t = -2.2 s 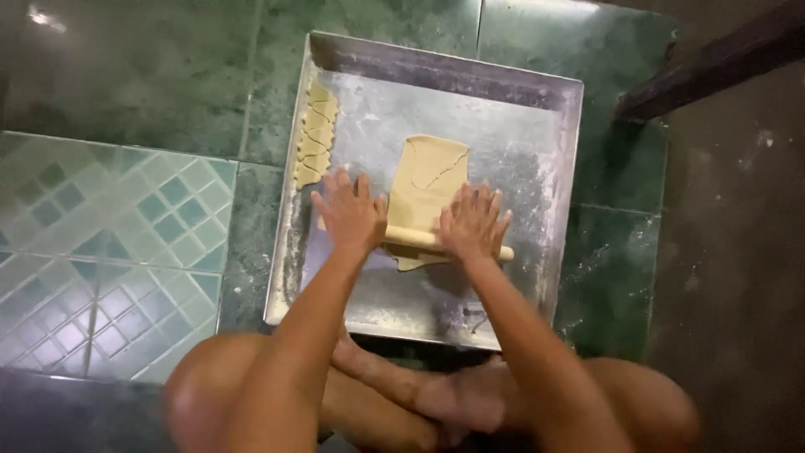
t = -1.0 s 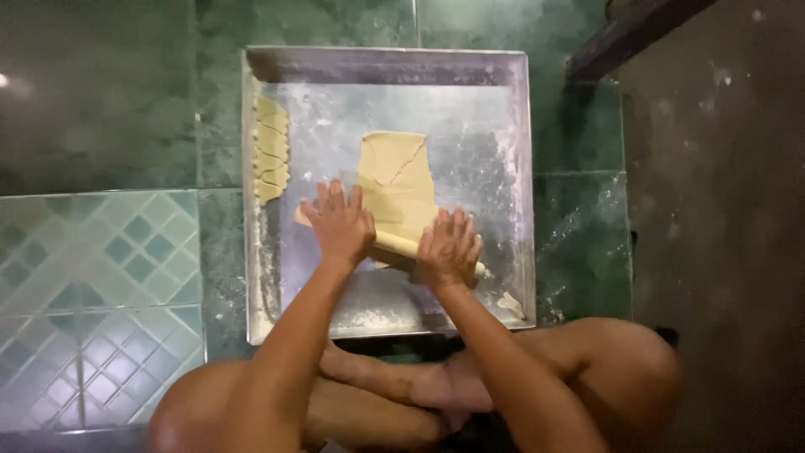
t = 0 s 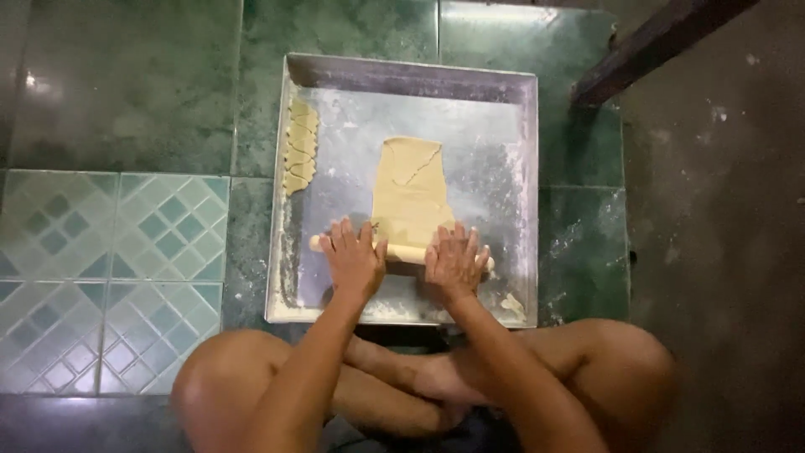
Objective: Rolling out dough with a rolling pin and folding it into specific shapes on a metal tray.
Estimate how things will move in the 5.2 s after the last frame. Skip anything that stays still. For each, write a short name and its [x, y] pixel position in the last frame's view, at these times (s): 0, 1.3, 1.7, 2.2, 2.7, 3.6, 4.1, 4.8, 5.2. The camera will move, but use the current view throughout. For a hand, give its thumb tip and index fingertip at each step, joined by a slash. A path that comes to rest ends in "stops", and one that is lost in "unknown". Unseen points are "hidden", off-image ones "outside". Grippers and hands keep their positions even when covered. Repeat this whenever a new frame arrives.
wooden rolling pin: [402, 253] [401, 243] [403, 226] [400, 211] [402, 230] [401, 205] [407, 243] [401, 203] [402, 220]
left hand: [384, 242]/[366, 225] [391, 250]/[365, 217] [391, 222]/[367, 197] [388, 180]/[363, 157] [395, 237]/[369, 211] [390, 180]/[367, 155] [391, 248]/[371, 228] [374, 160]/[360, 141] [378, 208]/[364, 189]
right hand: [431, 249]/[441, 229] [439, 225]/[450, 201] [434, 213]/[446, 192] [429, 170]/[445, 154] [434, 233]/[450, 209] [429, 174]/[444, 160] [438, 254]/[449, 231] [437, 164]/[459, 141] [438, 206]/[450, 188]

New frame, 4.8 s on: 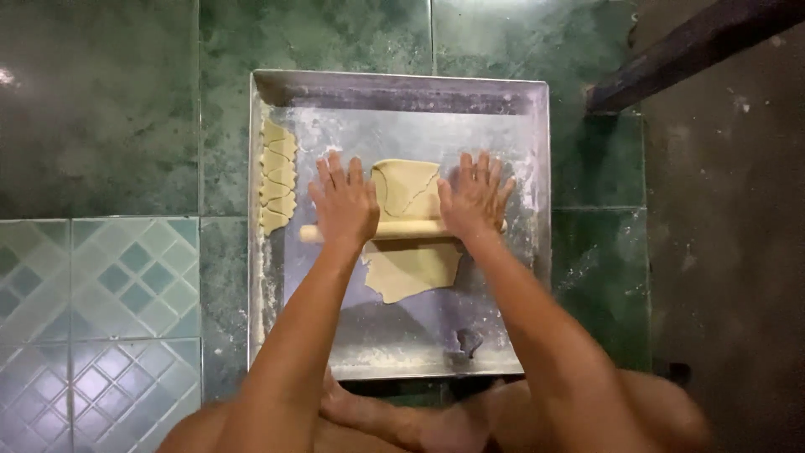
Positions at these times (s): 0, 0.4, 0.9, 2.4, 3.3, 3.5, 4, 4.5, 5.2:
wooden rolling pin: [402, 230] [404, 250] [414, 280] [415, 305] [403, 301] [401, 277] [398, 267] [405, 257] [411, 246]
left hand: [370, 184]/[354, 162] [377, 238]/[360, 217] [371, 284]/[348, 258] [390, 321]/[373, 276] [388, 305]/[385, 297] [382, 278]/[387, 270] [398, 215]/[377, 189] [406, 197]/[389, 185] [413, 217]/[407, 189]
right hand: [442, 184]/[466, 157] [444, 232]/[457, 211] [465, 271]/[480, 250] [490, 290]/[506, 275] [455, 315]/[463, 293] [455, 310]/[464, 292] [449, 259]/[470, 245] [455, 247]/[474, 228] [452, 250]/[472, 230]

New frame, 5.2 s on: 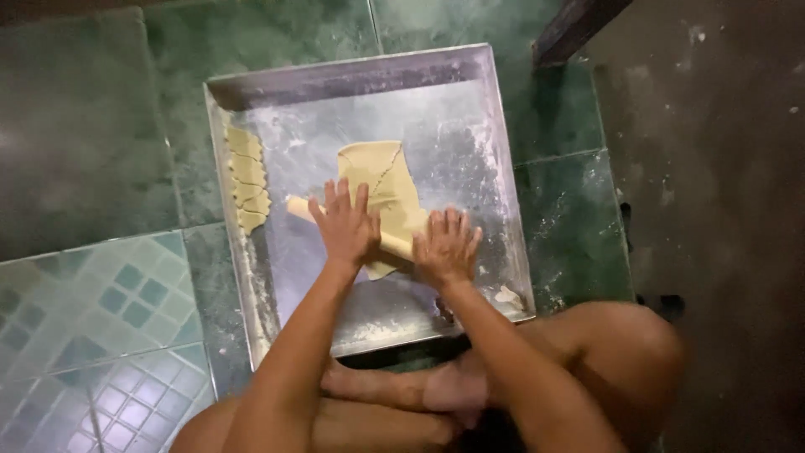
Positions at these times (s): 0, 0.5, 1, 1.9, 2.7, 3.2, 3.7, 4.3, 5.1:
wooden rolling pin: [377, 238] [382, 230] [380, 232] [381, 264] [360, 230] [374, 258] [370, 262] [373, 257] [374, 246]
left hand: [375, 209]/[364, 184] [390, 195]/[368, 171] [364, 204]/[345, 179] [355, 258]/[334, 253] [318, 195]/[297, 184] [345, 262]/[322, 247] [324, 257]/[312, 232] [329, 249]/[315, 230] [336, 232]/[311, 213]
right hand: [417, 235]/[433, 213] [421, 218]/[433, 202] [411, 225]/[430, 201] [398, 276]/[413, 245] [390, 189]/[405, 162] [414, 254]/[423, 229] [419, 229]/[416, 205] [416, 230]/[420, 202] [409, 212]/[418, 185]

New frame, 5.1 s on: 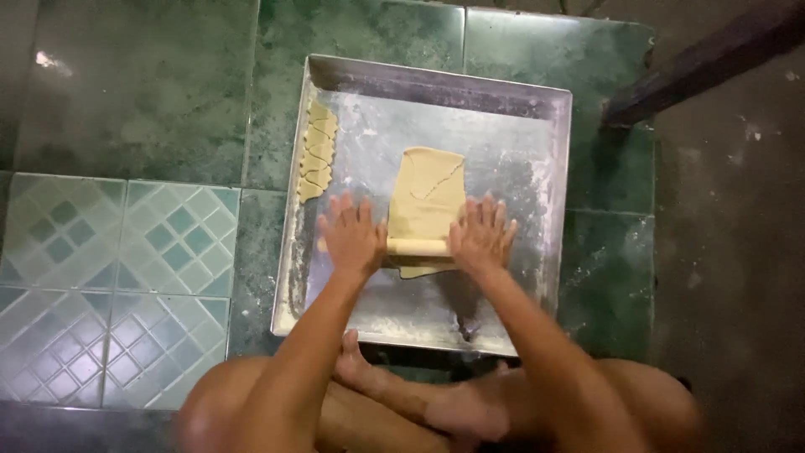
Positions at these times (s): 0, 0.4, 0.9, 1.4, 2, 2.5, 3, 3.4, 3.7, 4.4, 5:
wooden rolling pin: [414, 247] [412, 242] [411, 244] [409, 255] [407, 269] [406, 271] [410, 271] [409, 265] [417, 275] [415, 258] [403, 269]
left hand: [382, 224]/[364, 200] [384, 197]/[367, 177] [381, 209]/[365, 188] [383, 232]/[367, 210] [382, 258]/[370, 235] [385, 260]/[372, 242] [386, 261]/[372, 238] [385, 254]/[374, 228] [394, 279]/[378, 245] [391, 229]/[366, 207] [390, 246]/[374, 224]
right hand: [455, 224]/[469, 200] [451, 198]/[470, 174] [446, 208]/[472, 181] [444, 228]/[468, 201] [447, 251]/[466, 226] [451, 258]/[463, 234] [450, 253]/[466, 230] [455, 249]/[465, 223] [459, 265]/[470, 241] [469, 235]/[485, 210] [469, 264]/[479, 241]

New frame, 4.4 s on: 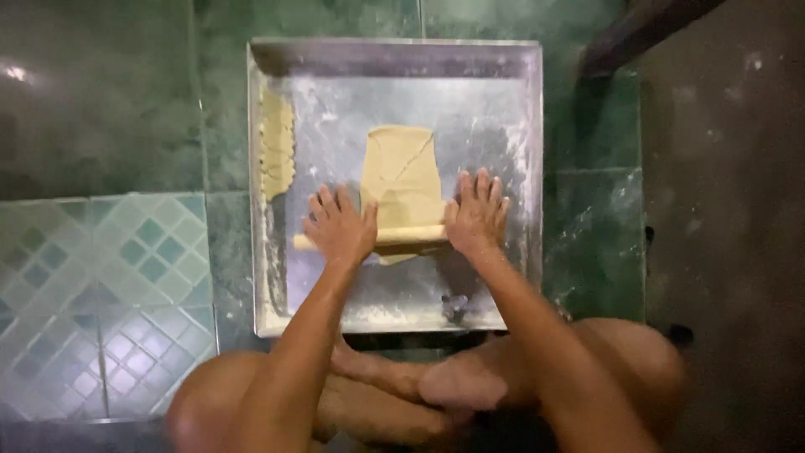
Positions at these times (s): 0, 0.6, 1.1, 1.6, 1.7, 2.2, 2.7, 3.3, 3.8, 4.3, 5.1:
wooden rolling pin: [395, 235] [385, 248] [391, 244] [390, 211] [391, 220] [403, 274] stops
small metal cookie cutter: [455, 306] [455, 306] [455, 306] [455, 306] [455, 306] [455, 306] [455, 310] [434, 281] [400, 246] stops
left hand: [369, 208]/[340, 188] [369, 226]/[349, 205] [374, 220]/[349, 199] [374, 158]/[348, 140] [374, 176]/[347, 152] [388, 277]/[366, 256] [395, 268]/[378, 259] [386, 234]/[348, 212] [368, 241]/[342, 217] [363, 238]/[347, 216] [368, 238]/[350, 217]
right hand: [451, 204]/[466, 177] [455, 234]/[463, 210] [452, 221]/[466, 199] [443, 159]/[463, 136] [442, 174]/[462, 150] [459, 259]/[477, 237] [459, 290]/[494, 252] [455, 256]/[456, 229] [415, 252]/[414, 238] [419, 249]/[411, 245] [420, 251]/[411, 247]

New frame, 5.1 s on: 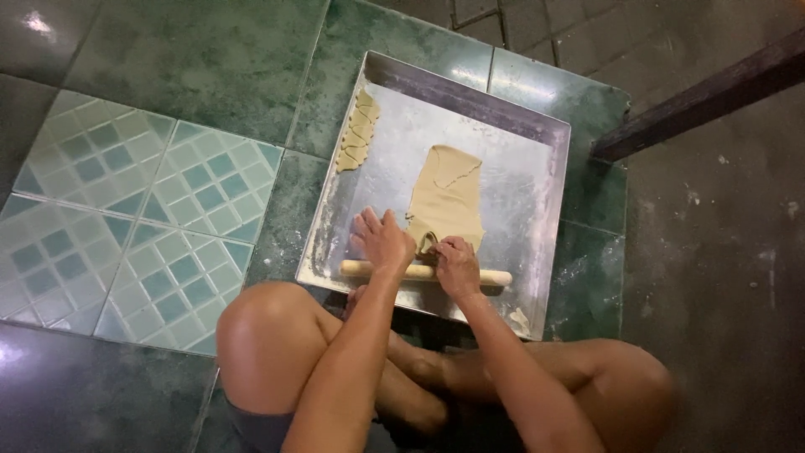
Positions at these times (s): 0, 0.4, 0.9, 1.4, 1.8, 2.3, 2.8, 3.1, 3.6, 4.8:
wooden rolling pin: [426, 273] [430, 275] [446, 241] [440, 236] [438, 237] [437, 238] [433, 243] [432, 249] [433, 244] [429, 262]
left hand: [401, 234]/[389, 214] [399, 232]/[386, 214] [402, 212]/[383, 201] [391, 211]/[386, 188] [395, 206]/[390, 179] [393, 192]/[390, 169] [387, 213]/[383, 189] [386, 216]/[379, 200] [389, 210]/[379, 196] [388, 232]/[371, 208]
right hand: [442, 257]/[435, 252] [463, 265]/[457, 255] [472, 260]/[477, 249] [455, 241]/[468, 225] [459, 231]/[474, 210] [464, 228]/[477, 206] [463, 246]/[470, 226] [457, 251]/[467, 234] [458, 244]/[466, 227] [456, 263]/[467, 242]

